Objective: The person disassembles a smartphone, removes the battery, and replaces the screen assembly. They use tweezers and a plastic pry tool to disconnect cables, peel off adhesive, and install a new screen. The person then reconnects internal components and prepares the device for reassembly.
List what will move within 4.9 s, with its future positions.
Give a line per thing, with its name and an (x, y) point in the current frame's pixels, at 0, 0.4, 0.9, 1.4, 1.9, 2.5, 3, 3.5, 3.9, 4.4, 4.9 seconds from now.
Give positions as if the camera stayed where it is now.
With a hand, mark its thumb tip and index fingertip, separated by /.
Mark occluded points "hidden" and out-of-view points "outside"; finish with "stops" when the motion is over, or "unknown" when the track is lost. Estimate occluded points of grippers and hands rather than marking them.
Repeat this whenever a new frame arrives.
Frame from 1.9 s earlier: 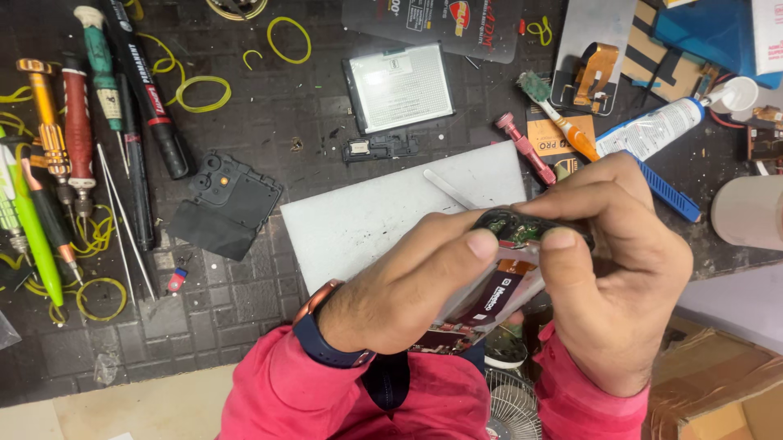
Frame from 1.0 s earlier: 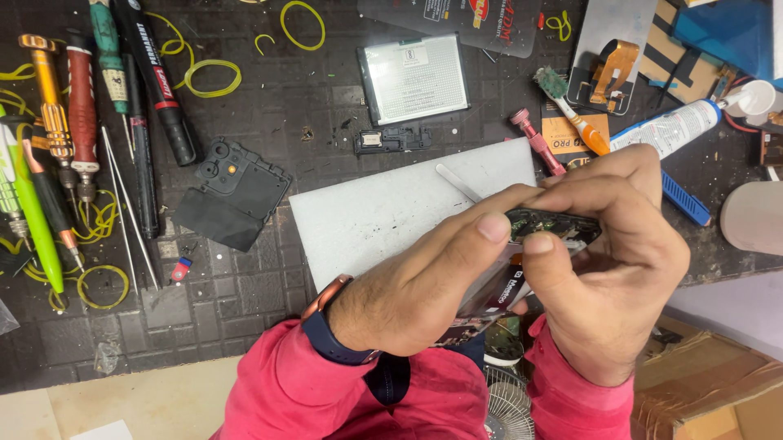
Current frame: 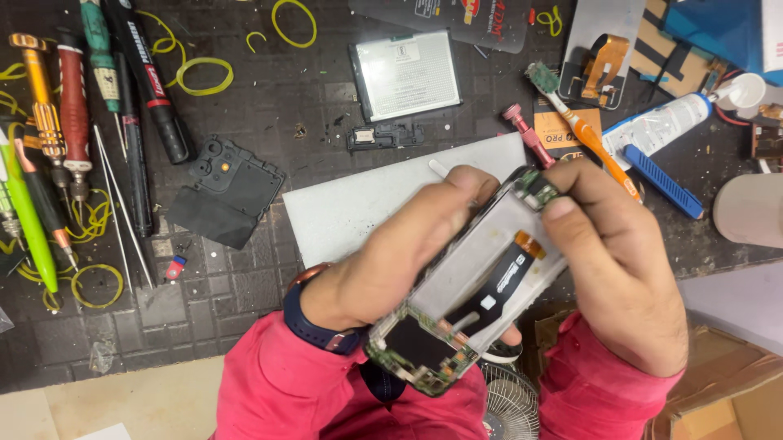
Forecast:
opened smartphone chassis: (471, 281) (512, 209) (410, 224) (432, 230) (435, 233) (426, 238) (433, 232) (431, 238) (432, 242) (456, 244) (604, 272)
left hand: (453, 169)/(510, 224) (225, 171)/(464, 146) (454, 305)/(442, 133) (464, 311)/(471, 147) (472, 306)/(470, 147) (465, 321)/(476, 154) (484, 296)/(484, 146) (489, 304)/(481, 165) (489, 316)/(484, 161) (541, 338)/(488, 186) (538, 410)/(581, 220)
right hand: (554, 203)/(538, 197) (661, 225)/(656, 181) (553, 342)/(601, 234) (594, 318)/(599, 267) (583, 317)/(569, 277) (575, 326)/(555, 289) (585, 309)/(589, 267) (576, 322)/(560, 283) (574, 332)/(580, 271) (599, 293)/(609, 210) (764, 240)/(733, 196)

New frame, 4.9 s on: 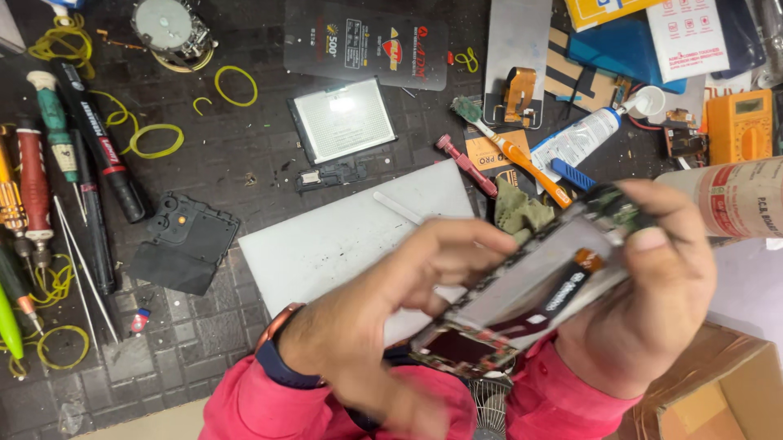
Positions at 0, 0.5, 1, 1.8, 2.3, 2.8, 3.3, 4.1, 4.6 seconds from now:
opened smartphone chassis: (532, 284) (469, 274) (440, 255) (435, 248) (427, 249) (430, 251) stops
left hand: (459, 411)/(493, 241) (457, 277)/(456, 243) (436, 265)/(428, 227) (428, 254)/(419, 208) (427, 253)/(413, 211) (433, 264)/(413, 225) (432, 266)/(414, 227) (427, 259)/(409, 222) (426, 260)/(406, 224)
right hand: (643, 239)/(618, 206) (511, 267)/(500, 231) (479, 251)/(497, 232) (456, 239)/(483, 238) (445, 233)/(458, 243) (444, 246)/(470, 246) (447, 235)/(471, 251) (457, 242)/(489, 225) (448, 243)/(483, 230)

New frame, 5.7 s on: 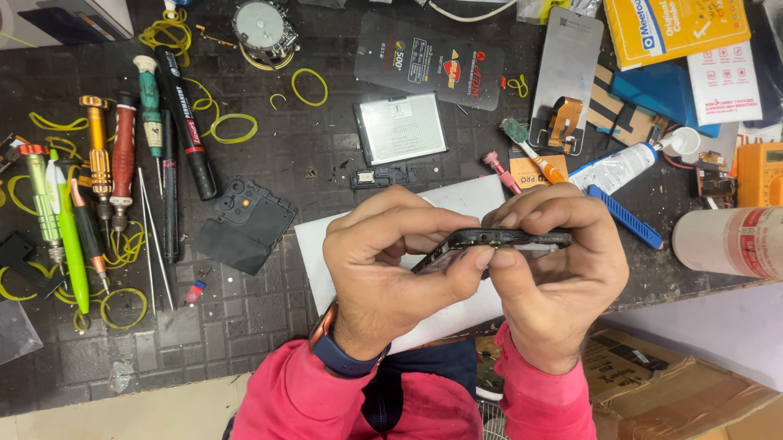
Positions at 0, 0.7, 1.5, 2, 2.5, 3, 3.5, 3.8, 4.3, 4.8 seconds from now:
opened smartphone chassis: (487, 247) (484, 247) (480, 251) (480, 254) stops
left hand: (484, 255)/(465, 216) (474, 253)/(467, 221) (476, 257)/(468, 222) (475, 259)/(468, 225) (478, 262)/(471, 226) (473, 270)/(473, 241) (471, 269)/(475, 231) (473, 270)/(473, 235) (472, 266)/(468, 238) (475, 260)/(467, 229)
right hand: (495, 245)/(531, 232) (489, 246)/(530, 235) (499, 245)/(525, 238) (494, 252)/(524, 242) (490, 254)/(526, 245) (489, 260)/(523, 255) (495, 257)/(528, 248) (488, 258)/(523, 252) (489, 258)/(521, 247) (489, 254)/(519, 242)

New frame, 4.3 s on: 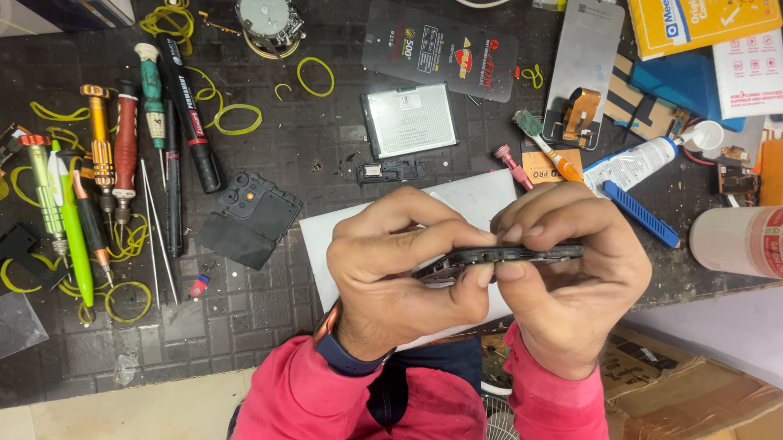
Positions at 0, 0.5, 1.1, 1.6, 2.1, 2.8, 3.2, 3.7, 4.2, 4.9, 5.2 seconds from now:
opened smartphone chassis: (493, 259) (494, 256) (493, 256) (495, 253) (496, 253) (493, 257) (503, 286) (501, 265) (539, 272) (488, 325) (422, 310)
left hand: (485, 263)/(482, 235) (488, 258)/(481, 226) (487, 259)/(482, 226) (490, 256)/(482, 219) (492, 255)/(485, 221) (469, 233)/(459, 197) (485, 234)/(487, 206) (474, 211)/(473, 191) (465, 217)/(468, 196) (408, 313)/(413, 283) (349, 323)/(348, 286)
right hand: (504, 257)/(537, 245) (503, 253)/(536, 240) (499, 255)/(536, 243) (500, 250)/(540, 239) (504, 248)/(542, 241) (485, 274)/(515, 229) (509, 275)/(508, 231) (516, 348)/(524, 270) (563, 351)/(606, 291) (564, 326)/(577, 289) (486, 302)/(504, 267)

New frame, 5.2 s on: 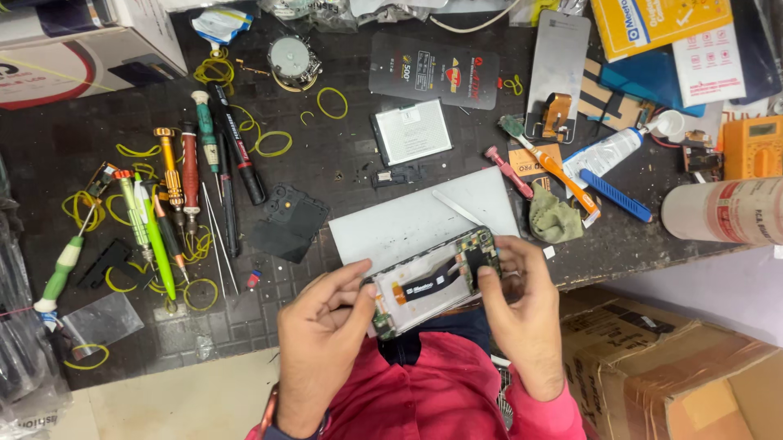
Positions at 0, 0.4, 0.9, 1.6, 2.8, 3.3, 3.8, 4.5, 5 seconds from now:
opened smartphone chassis: (431, 281) (408, 303) (424, 290) (446, 265) (437, 262) stops
flat silver phone battery: (411, 132) (411, 132) (411, 132) (411, 132) (411, 132) (411, 132) (411, 132) (411, 132) (427, 139)
metal tweezers: (465, 214) (475, 216) (520, 209) (576, 200) (570, 210) stops
left hand: (371, 294)/(368, 265) (356, 313)/(353, 281) (370, 301)/(359, 268) (435, 309)/(406, 244) (429, 307)/(407, 241) (433, 304)/(433, 258) stops
right hand: (485, 272)/(498, 242) (498, 250)/(504, 229) (566, 233)/(573, 233) (585, 231)/(607, 221) (460, 278)/(463, 246) (460, 277)/(463, 243) (457, 277)/(462, 244) (445, 170)/(438, 103) (426, 153)/(429, 118)

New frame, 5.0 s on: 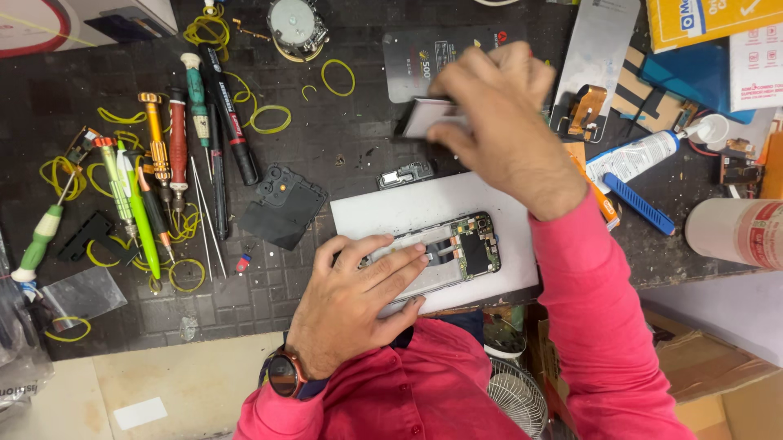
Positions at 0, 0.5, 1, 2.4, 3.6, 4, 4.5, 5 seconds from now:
opened smartphone chassis: (431, 257) (427, 259) (407, 265) (425, 267) (420, 264) (426, 262) (431, 261) (432, 258)
flat silver phone battery: (434, 120) (543, 218) (442, 244) (482, 198) (412, 268) (415, 266) (420, 265) (422, 262)
left hand: (417, 301)/(423, 259) (418, 321)/(396, 242) (412, 312)/(390, 245) (407, 306)/(393, 254) (404, 307)/(392, 252) (404, 304)/(394, 251) (399, 293)/(406, 253) (398, 288)/(409, 250)
right hand: (431, 138)/(437, 99) (552, 240)/(557, 217) (479, 311)/(470, 267) (520, 230)/(552, 200) (422, 270)/(428, 244) (428, 309)/(424, 262) (423, 315)/(429, 261) (423, 312)/(429, 260)

